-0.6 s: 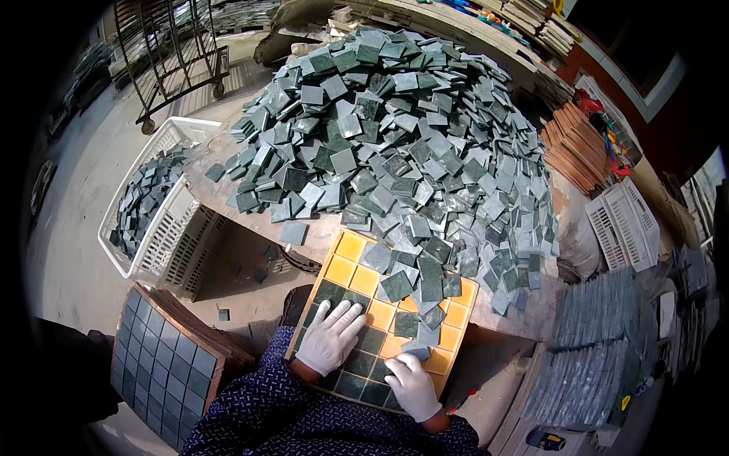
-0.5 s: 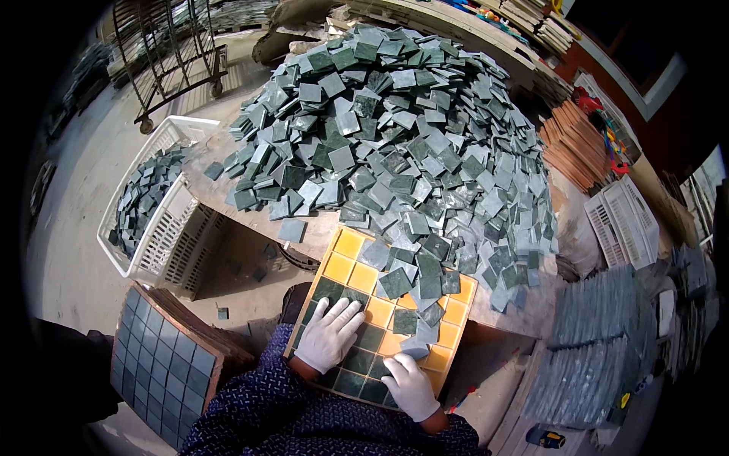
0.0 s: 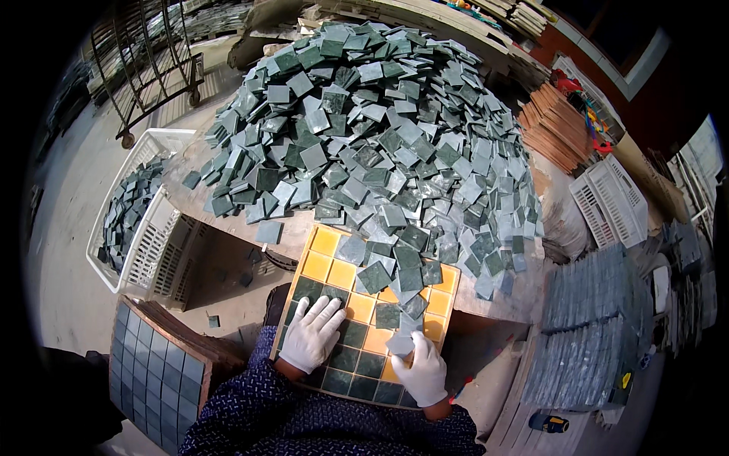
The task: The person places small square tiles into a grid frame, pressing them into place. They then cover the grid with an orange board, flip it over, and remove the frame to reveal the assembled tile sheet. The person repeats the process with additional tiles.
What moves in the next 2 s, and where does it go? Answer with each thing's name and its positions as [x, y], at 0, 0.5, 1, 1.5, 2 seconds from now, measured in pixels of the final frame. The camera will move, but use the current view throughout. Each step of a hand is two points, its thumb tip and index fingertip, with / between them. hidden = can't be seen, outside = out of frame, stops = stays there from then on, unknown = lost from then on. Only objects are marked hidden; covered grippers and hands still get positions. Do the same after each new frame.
small square gray-green tile: [400, 344] [395, 371] stops
small square gray-green tile: [411, 324] [411, 324] [411, 326] [427, 374] [417, 375]
left hand: [335, 333]/[344, 311] [334, 334]/[343, 311] [379, 406]/[399, 383] [358, 392]/[371, 361] [346, 390]/[361, 363]
right hand: [397, 352]/[414, 331] [397, 373]/[400, 361] [404, 340]/[426, 320] [438, 368]/[433, 360] [424, 384]/[430, 373]

